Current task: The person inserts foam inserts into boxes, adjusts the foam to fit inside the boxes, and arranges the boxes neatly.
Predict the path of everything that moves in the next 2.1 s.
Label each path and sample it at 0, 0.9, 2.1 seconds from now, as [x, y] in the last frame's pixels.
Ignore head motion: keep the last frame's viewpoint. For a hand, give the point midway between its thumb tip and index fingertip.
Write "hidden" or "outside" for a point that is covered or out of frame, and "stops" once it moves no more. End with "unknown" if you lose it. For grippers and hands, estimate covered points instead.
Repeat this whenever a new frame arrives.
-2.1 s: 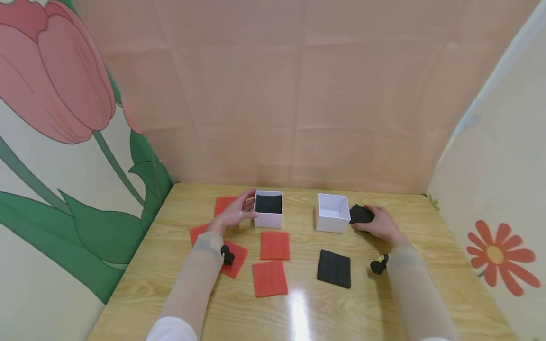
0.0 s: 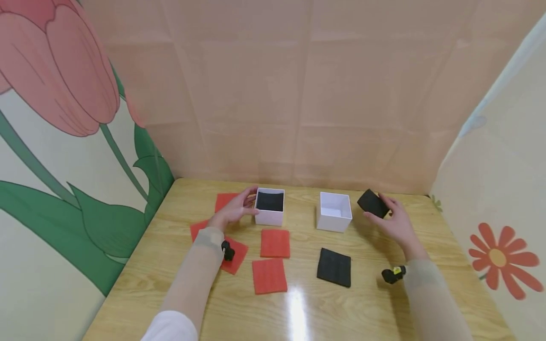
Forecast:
black foam square: [373, 204] [344, 193] [281, 200]
right hand: [383, 202] [354, 193] [290, 200]

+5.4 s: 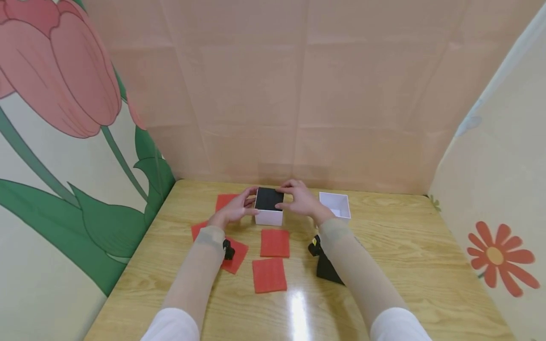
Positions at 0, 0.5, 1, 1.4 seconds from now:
right hand: [286, 199] [287, 197] [277, 194] [273, 197]

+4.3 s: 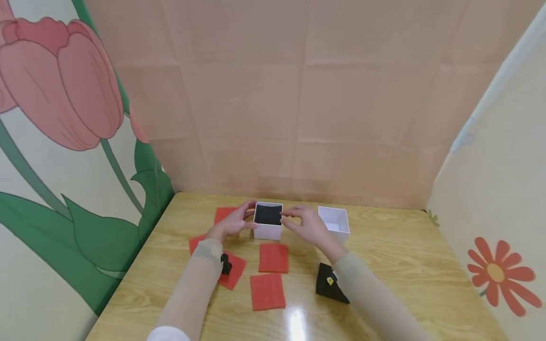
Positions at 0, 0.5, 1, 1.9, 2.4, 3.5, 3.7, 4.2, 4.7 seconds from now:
black foam square: [331, 284] [331, 284] [331, 284] [322, 294] [322, 289] [321, 279] [320, 276] [304, 270] [288, 258]
right hand: [291, 218] [301, 244] [315, 273] [331, 295] [332, 292] [332, 280] [331, 277] [315, 271] [299, 259]

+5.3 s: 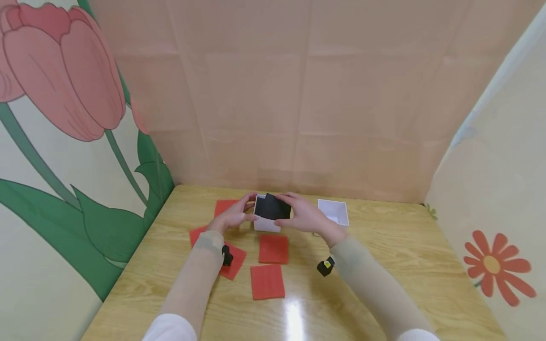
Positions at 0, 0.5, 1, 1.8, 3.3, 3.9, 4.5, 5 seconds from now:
black foam square: [276, 207] [271, 202] [270, 202] [269, 206] [265, 209] stops

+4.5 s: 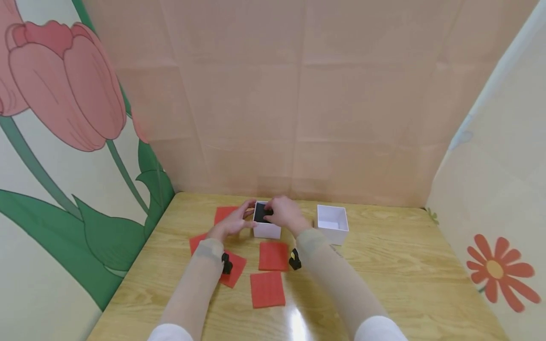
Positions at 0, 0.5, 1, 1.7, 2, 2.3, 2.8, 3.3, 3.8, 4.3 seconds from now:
right hand: [274, 215] [275, 214] [286, 205] [324, 203] [338, 202] [349, 208] [351, 218] [353, 220] [352, 222] [351, 224]

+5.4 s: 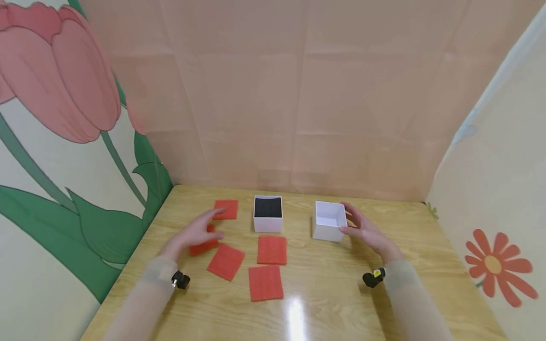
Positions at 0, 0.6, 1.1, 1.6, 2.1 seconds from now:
red foam square: [204, 243] [205, 238] [205, 238] [206, 234] [232, 218]
left hand: [234, 222] [219, 238] [217, 239] [217, 234] [244, 219]

